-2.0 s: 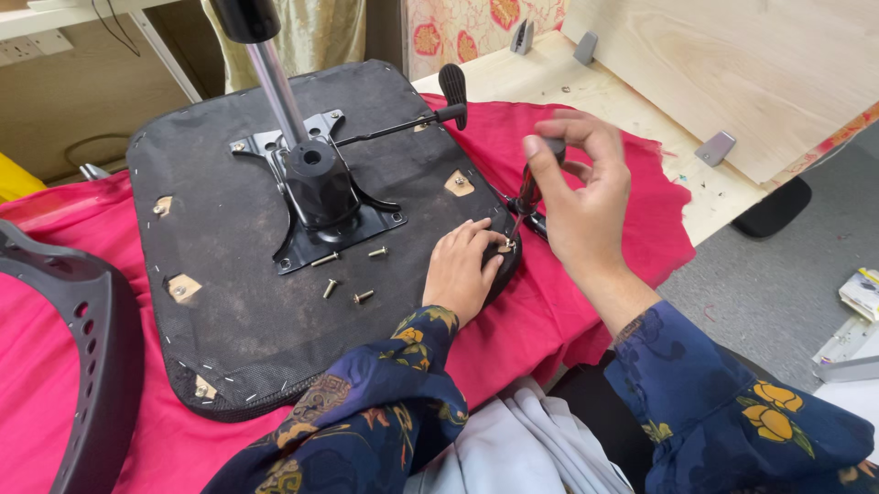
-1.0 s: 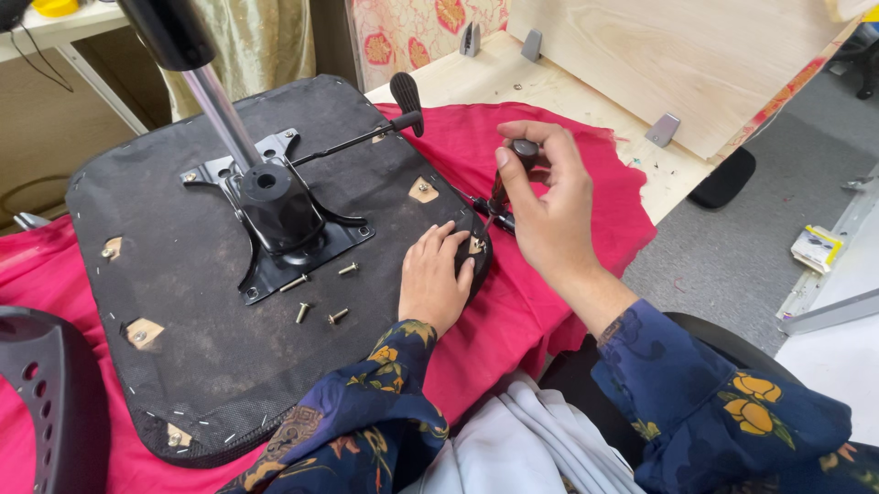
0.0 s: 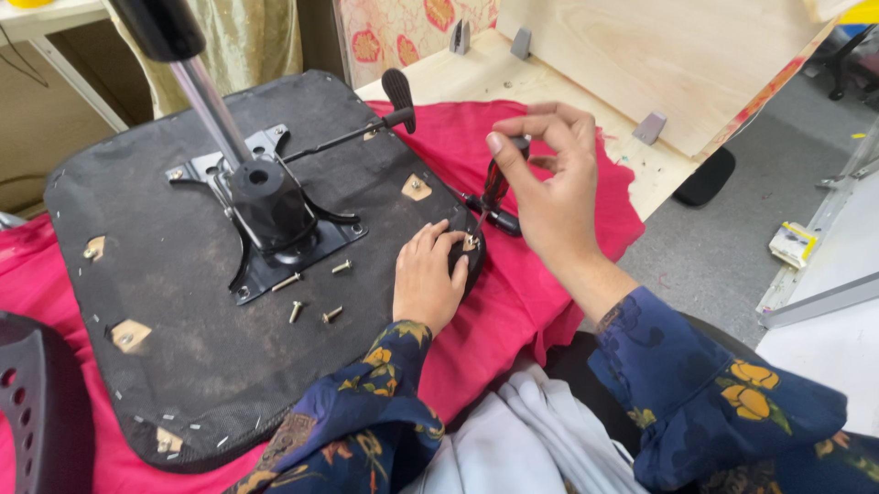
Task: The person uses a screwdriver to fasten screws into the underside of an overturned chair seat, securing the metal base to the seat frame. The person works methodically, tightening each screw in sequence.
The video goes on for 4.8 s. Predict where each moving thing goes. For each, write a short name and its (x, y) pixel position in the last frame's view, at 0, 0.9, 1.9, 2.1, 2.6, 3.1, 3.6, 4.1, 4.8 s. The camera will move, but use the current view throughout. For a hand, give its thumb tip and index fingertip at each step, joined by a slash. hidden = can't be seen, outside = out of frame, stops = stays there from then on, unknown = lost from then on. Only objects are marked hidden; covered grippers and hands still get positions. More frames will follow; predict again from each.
right hand: (496, 139)/(505, 130) (518, 127)/(525, 123) (524, 129)/(525, 114) (519, 131)/(516, 117) (520, 134)/(518, 118) (512, 132)/(507, 117) (505, 137)/(512, 125) (503, 134)/(513, 125) (491, 140)/(496, 128)

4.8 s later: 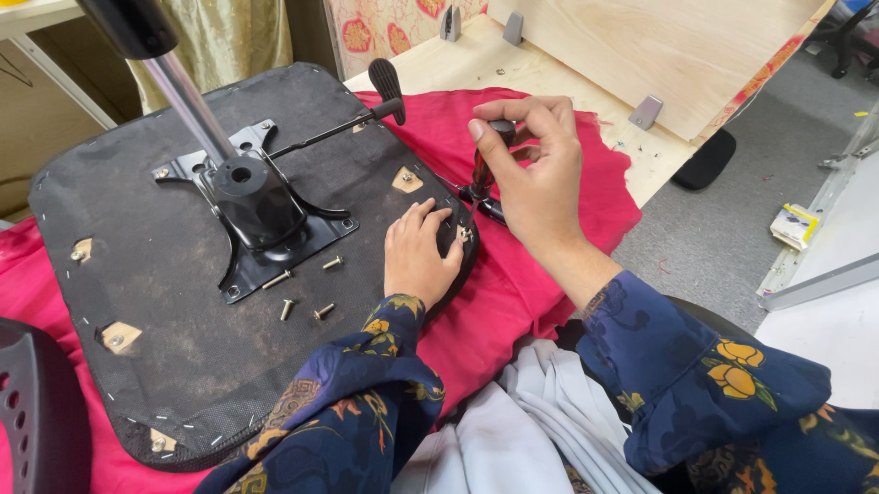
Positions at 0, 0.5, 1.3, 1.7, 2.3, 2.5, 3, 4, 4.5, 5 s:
left hand: (459, 240)/(446, 211) (459, 240)/(447, 212) (460, 243)/(461, 225) (459, 242)/(460, 229) unknown
right hand: (477, 128)/(483, 116) (483, 132)/(498, 113) (488, 127)/(496, 119) (508, 119)/(503, 105) (493, 124)/(488, 109) (474, 131)/(488, 119) (484, 130)/(491, 114) (493, 126)/(491, 108) (492, 126)/(494, 114) (495, 124)/(502, 114)

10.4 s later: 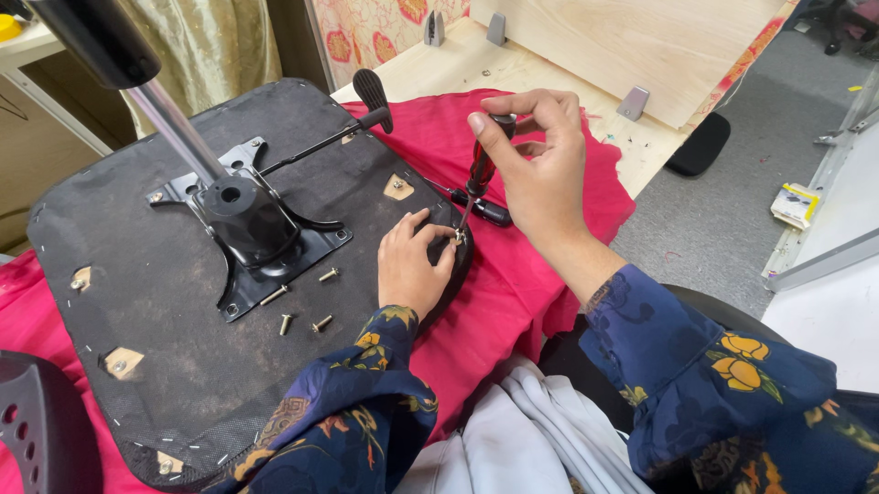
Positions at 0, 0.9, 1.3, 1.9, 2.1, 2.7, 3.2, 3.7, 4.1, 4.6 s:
red and black screwdriver: (481, 172) (481, 167) (476, 172) (484, 165) (506, 123) (438, 203) (480, 208) (483, 205) (492, 210) (465, 189)
left hand: (451, 247)/(448, 233) (461, 243)/(459, 211) (465, 242)/(463, 232) (464, 242)/(456, 234) (466, 238)/(454, 236) (458, 237)/(450, 229) (467, 235)/(453, 234) (473, 221)/(455, 233) (468, 223)/(452, 240) (436, 219)/(424, 244)
right hand: (478, 121)/(489, 113) (490, 119)/(486, 102) (476, 128)/(484, 109) (477, 147)/(498, 82) (555, 99)/(576, 94) (478, 210)/(446, 197) (467, 212)/(461, 223) (471, 225)/(472, 224) (469, 242)/(475, 226) (452, 232)/(467, 214)

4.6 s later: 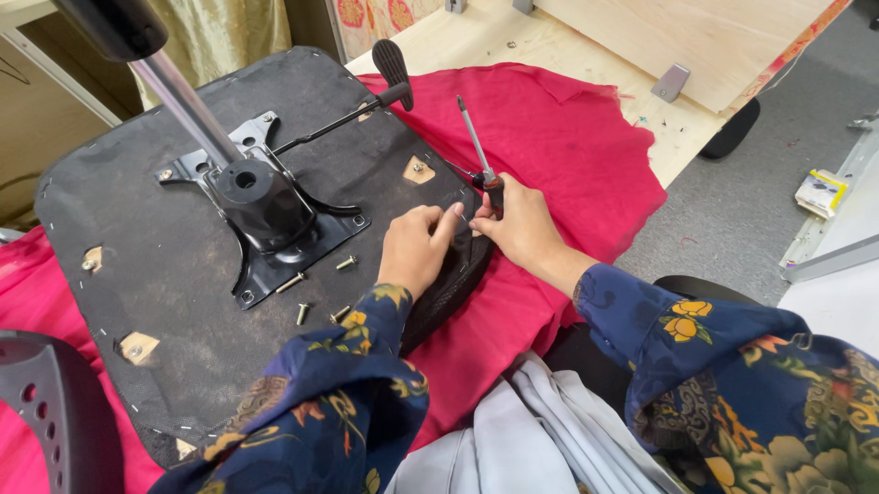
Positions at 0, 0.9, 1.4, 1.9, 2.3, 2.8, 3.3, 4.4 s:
red and black screwdriver: (489, 177) (481, 184) (487, 183) (489, 185) (496, 187) (494, 195) (498, 185) (478, 187)
right hand: (474, 222)/(491, 203) (480, 222)/(486, 209) (481, 224)/(494, 215) (480, 222)/(497, 218) (478, 223)/(501, 222) (476, 226)/(498, 226) (476, 221)/(502, 222) (480, 222)/(488, 212)

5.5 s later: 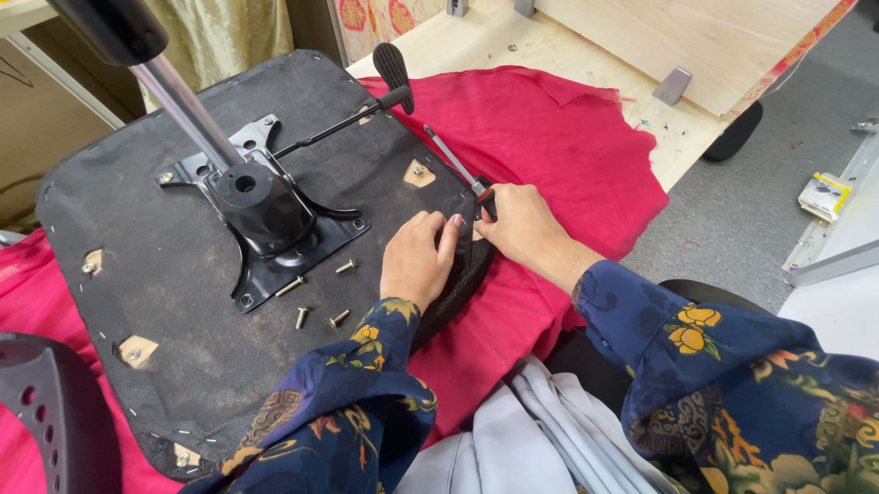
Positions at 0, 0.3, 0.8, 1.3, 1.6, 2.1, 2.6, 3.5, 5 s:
red and black screwdriver: (477, 187) (472, 192) (470, 198) (462, 193) (466, 199) (467, 201) (468, 197) (468, 177) (414, 232)
left hand: (458, 220)/(443, 237) (459, 220)/(444, 237) (461, 225)/(448, 230) (460, 223)/(448, 231) (460, 224)/(447, 231) (459, 223)/(447, 231) (460, 222)/(448, 231) (455, 234)/(447, 238) (380, 288)/(362, 261)
right hand: (480, 222)/(491, 216) (480, 221)/(483, 209) (476, 222)/(479, 209) (473, 215)/(476, 210) (473, 219)/(477, 213) (474, 223)/(483, 218) (474, 218)/(484, 210) (467, 222)/(477, 213) (383, 255)/(402, 254)

